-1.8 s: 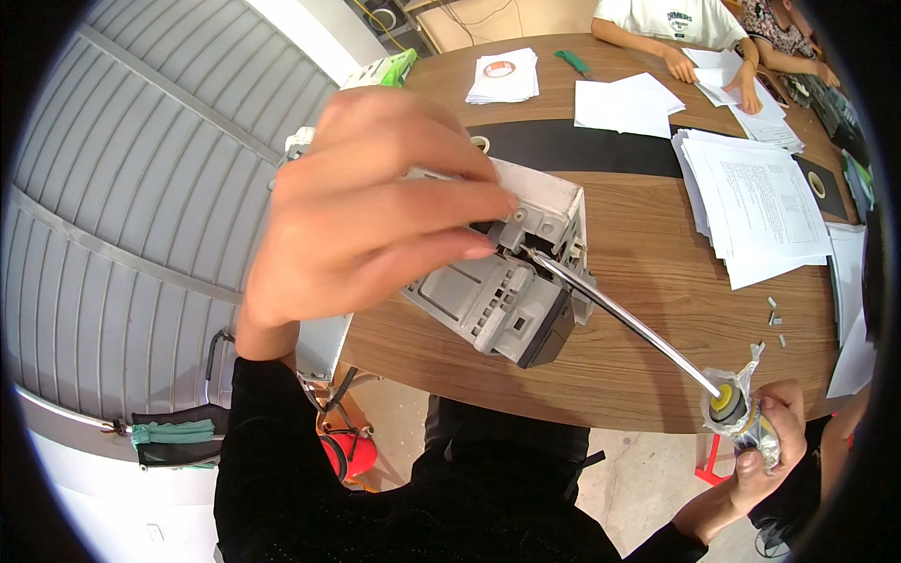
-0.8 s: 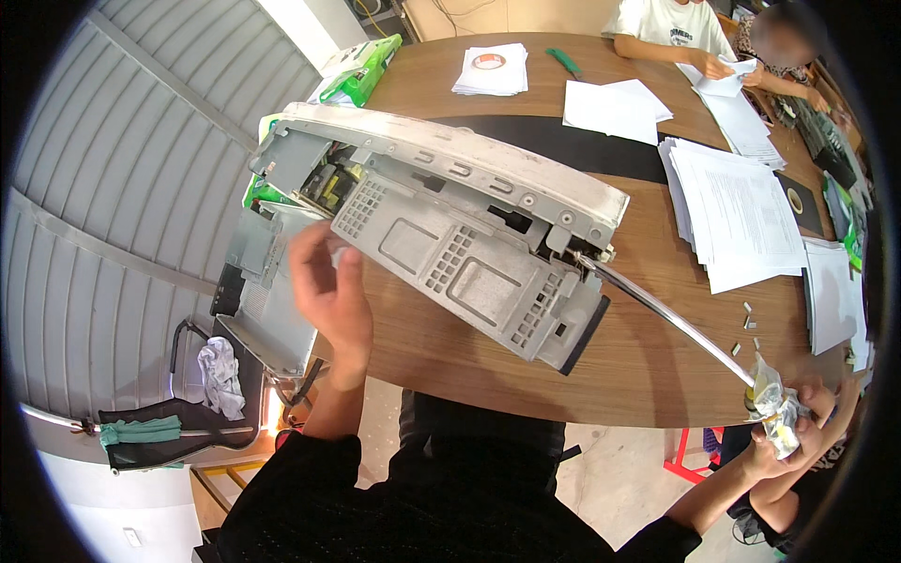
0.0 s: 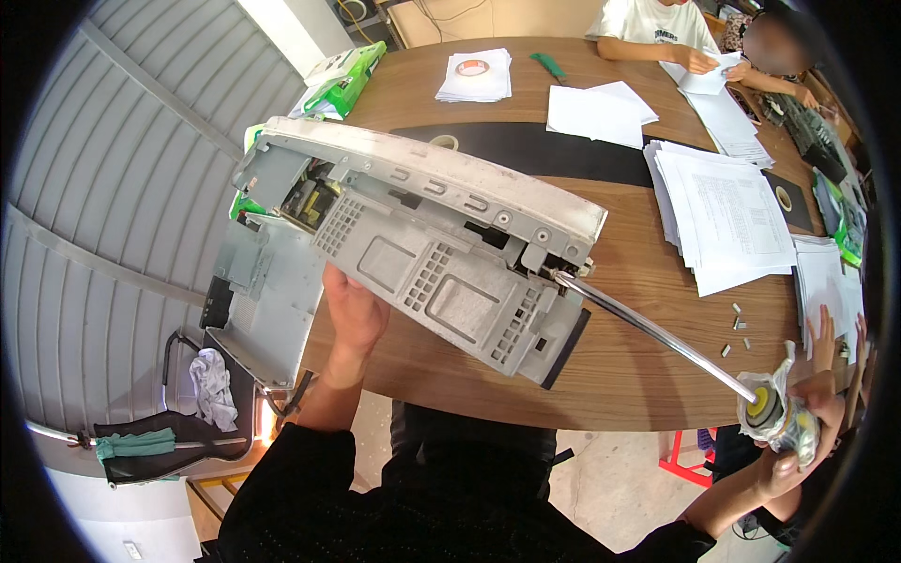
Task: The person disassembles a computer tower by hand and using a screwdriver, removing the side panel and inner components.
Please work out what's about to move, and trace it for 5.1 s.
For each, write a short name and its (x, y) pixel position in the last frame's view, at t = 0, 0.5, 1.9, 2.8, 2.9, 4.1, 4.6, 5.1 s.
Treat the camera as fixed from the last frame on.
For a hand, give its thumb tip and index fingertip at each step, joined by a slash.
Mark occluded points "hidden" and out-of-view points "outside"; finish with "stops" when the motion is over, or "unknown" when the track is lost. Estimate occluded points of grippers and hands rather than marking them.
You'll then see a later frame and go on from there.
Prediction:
long screwdriver with plastic-wrapped handle: (746, 393) (753, 389) (768, 364) (775, 369) (779, 367) (778, 347) stops
metal drive cage: (436, 281) (445, 281) (452, 273) (447, 282) (446, 283) (464, 276) stops
left hand: (354, 270)/(370, 238) (361, 273)/(378, 233) (346, 277)/(358, 218) (356, 284)/(362, 214) (357, 284)/(363, 213) (353, 287)/(355, 218) (358, 288)/(352, 209) (358, 289)/(360, 216)
right hand: (776, 472)/(812, 400) (803, 466)/(833, 386) (835, 412)/(823, 373) unknown

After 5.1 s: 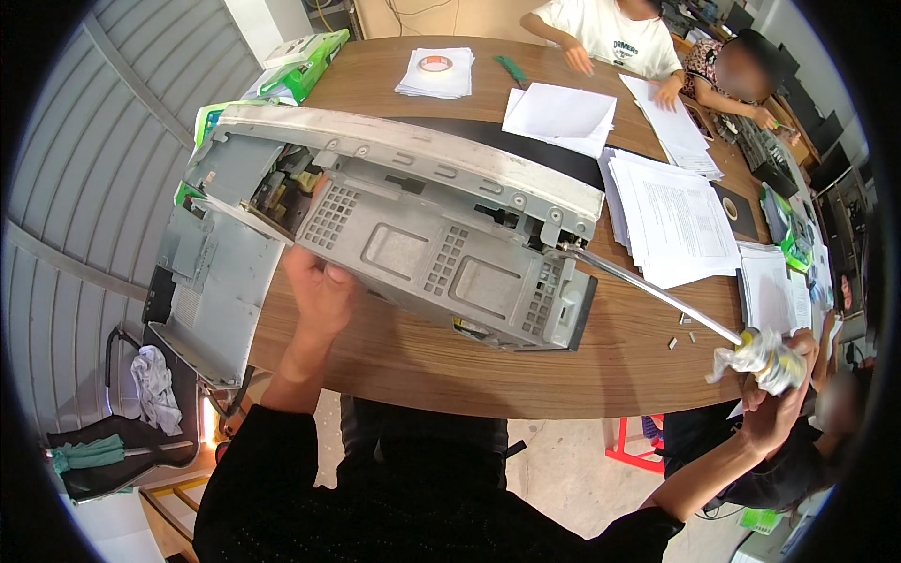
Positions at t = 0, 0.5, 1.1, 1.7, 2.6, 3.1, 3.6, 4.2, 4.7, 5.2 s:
long screwdriver with plastic-wrapped handle: (734, 338) (729, 333) (737, 334) (753, 327) (797, 323) (790, 326) (800, 334) (797, 329) (793, 325) (787, 326)
metal drive cage: (442, 263) (445, 264) (450, 264) (470, 261) (444, 231) (444, 235) (447, 237) (456, 234) (437, 227) (432, 224)
left hand: (325, 278)/(323, 202) (341, 278)/(327, 194) (344, 280)/(333, 196) (365, 268)/(343, 179) (400, 294)/(380, 178) (395, 298)/(400, 197) (403, 289)/(402, 202) (404, 300)/(413, 209) (406, 312)/(392, 179) (403, 312)/(393, 182)
right hand: (805, 386)/(790, 343) (809, 373)/(794, 334) (811, 378)/(787, 333) (811, 367)/(800, 320) (833, 329)/(808, 288) (832, 329)/(796, 292) (832, 335)/(819, 295) (830, 339)/(813, 290) (831, 332)/(799, 296) (829, 329)/(790, 291)

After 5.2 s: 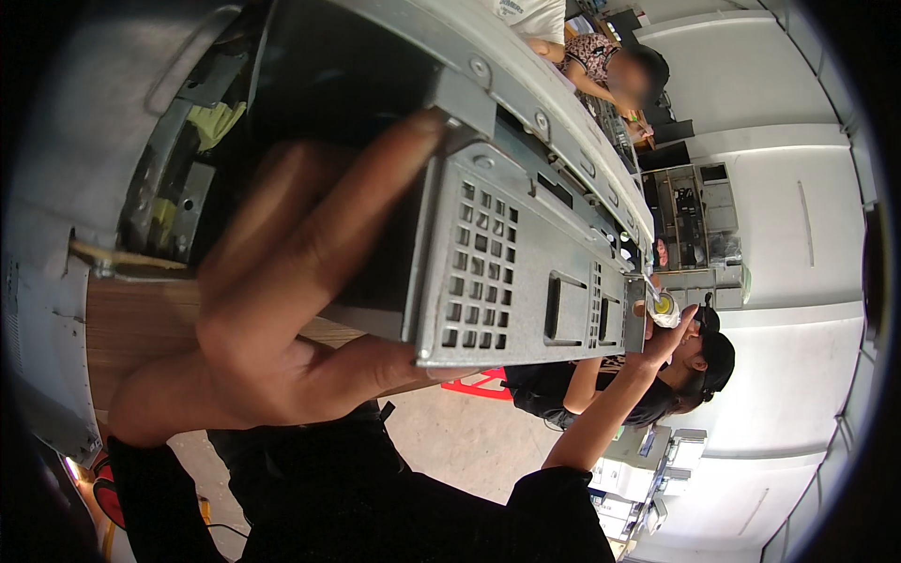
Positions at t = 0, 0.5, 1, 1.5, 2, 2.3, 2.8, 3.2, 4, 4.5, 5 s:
long screwdriver with plastic-wrapped handle: (659, 303) (661, 300) (657, 292) (626, 274) (600, 288) (602, 312) (620, 307) (622, 285) (614, 285) (584, 308) (584, 314)
metal drive cage: (532, 267) (533, 274) (528, 275) (602, 333) (532, 303) (533, 321) (535, 326) (513, 303) (435, 336) (394, 387) (419, 353)
left hand: (446, 385)/(410, 153) (449, 363)/(406, 124) (442, 342)/(402, 129) (531, 355)/(751, 283) (495, 351)/(625, 187) (505, 369)/(621, 194) (509, 365)/(621, 198) (427, 278)/(585, 174) (405, 384)/(411, 309) (383, 384)/(346, 362) (402, 382)/(395, 328)
right hand: (697, 311)/(664, 279) (694, 319)/(671, 293) (684, 313)/(662, 288) (672, 310)/(657, 281) (658, 338)/(645, 285) (659, 359)/(657, 304) (651, 328)/(679, 305) (650, 325)/(666, 285) (646, 324)/(639, 279) (623, 342)/(619, 295) (626, 347)/(617, 300)

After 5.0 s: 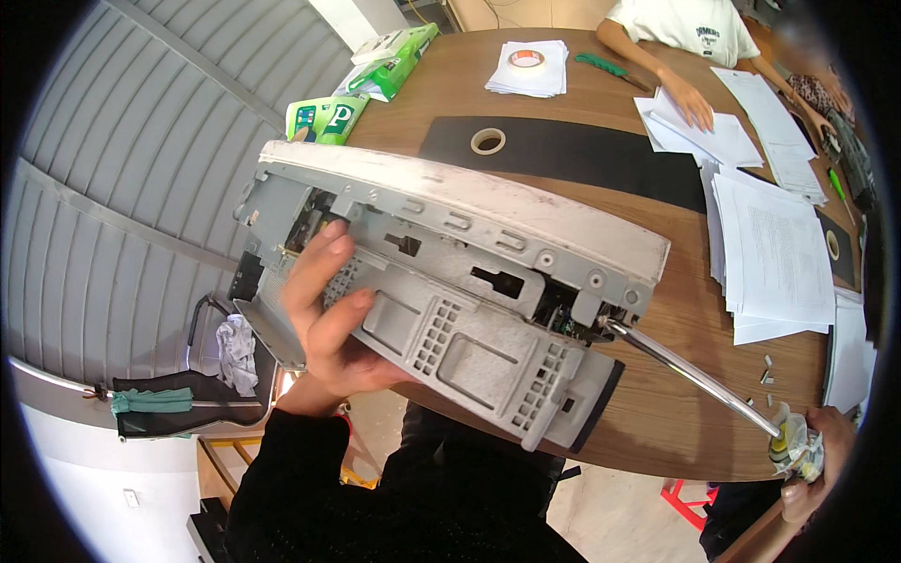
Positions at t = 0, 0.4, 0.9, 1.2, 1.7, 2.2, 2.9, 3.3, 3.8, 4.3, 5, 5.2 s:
long screwdriver with plastic-wrapped handle: (770, 429) (779, 411) (771, 386) (773, 356) (766, 348) (786, 360) (781, 355) (780, 359) (785, 355) (792, 365) (790, 367) (777, 366)
metal drive cage: (450, 349) (459, 345) (505, 390) stops
left hand: (440, 368)/(365, 287) (445, 381)/(375, 299) (455, 398)/(463, 310) (447, 385)/(470, 320) (546, 284)/(577, 276) (557, 293)/(582, 281) stops
right hand: (787, 493)/(819, 418) (785, 488)/(824, 416) (780, 466)/(823, 387) (774, 427)/(834, 362) (842, 405)/(847, 351) unknown

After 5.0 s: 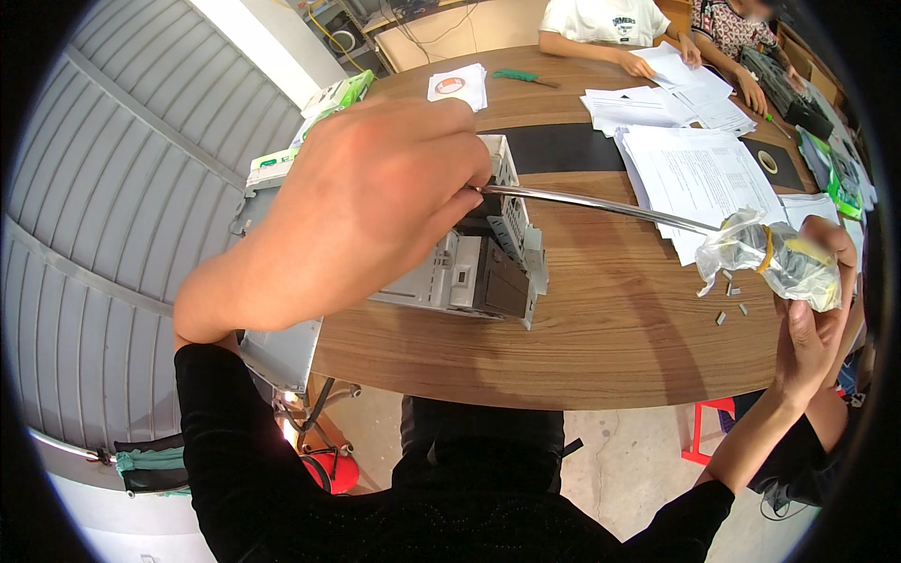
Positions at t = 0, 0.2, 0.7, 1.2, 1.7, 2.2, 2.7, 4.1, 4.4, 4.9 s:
long screwdriver with plastic-wrapped handle: (711, 232) (699, 238) (713, 247) (706, 247) (693, 249) (705, 244) (698, 247) (571, 450) (646, 453) (534, 476)
left hand: (452, 194)/(456, 175) (453, 195)/(456, 177) (455, 196)/(458, 177) (453, 193)/(462, 172) (451, 195)/(462, 174) (453, 193)/(462, 174) (452, 195)/(462, 173) (290, 310)/(280, 304) (291, 334)/(289, 330) (342, 379)/(332, 363)
right hand: (813, 299)/(816, 217) (801, 304)/(812, 232) (782, 308)/(809, 219) (767, 311)/(807, 217) (779, 310)/(785, 232) (799, 309)/(803, 229) (781, 320)/(798, 233) (665, 419)/(661, 396) (719, 404)/(716, 385) (553, 436)/(567, 419)

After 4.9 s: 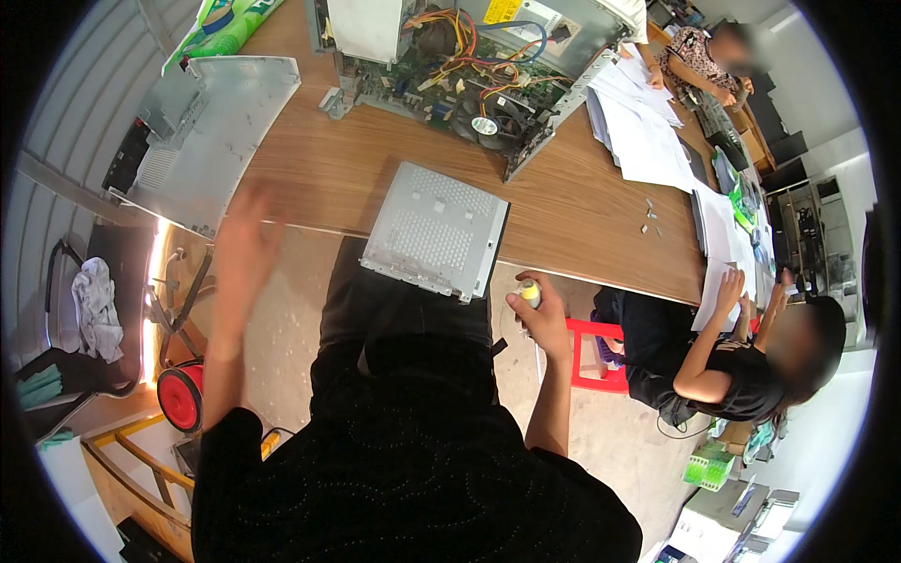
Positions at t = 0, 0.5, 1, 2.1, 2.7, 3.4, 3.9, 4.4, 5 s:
long screwdriver with plastic-wrapped handle: (534, 310) (503, 288) (563, 182) (577, 125) (577, 125) (577, 125) (577, 125) (577, 125) hidden
open computer case: (472, 63) (472, 63) (472, 63) (439, 101) (428, 103) stops
perforated metal bracket with yellow label: (172, 106) (172, 106) (172, 106) (172, 106) (172, 106) (155, 105) outside (438, 105) (558, 213)
left hand: (273, 213)/(264, 189) (379, 282)/(378, 281) (287, 207)/(280, 189) (371, 44)/(379, 71) (192, 37)/(178, 32) (135, 110)/(126, 111) (196, 6)/(196, 0) (382, 47)/(396, 23) (350, 268)/(361, 262)
right hand: (507, 294)/(517, 280) (488, 289)/(504, 263) (558, 211)/(600, 160) (549, 94)/(534, 120) (587, 138)/(597, 132) (556, 170)/(553, 128) (545, 117)/(545, 96) (507, 108)/(488, 113) (604, 208)/(585, 191)

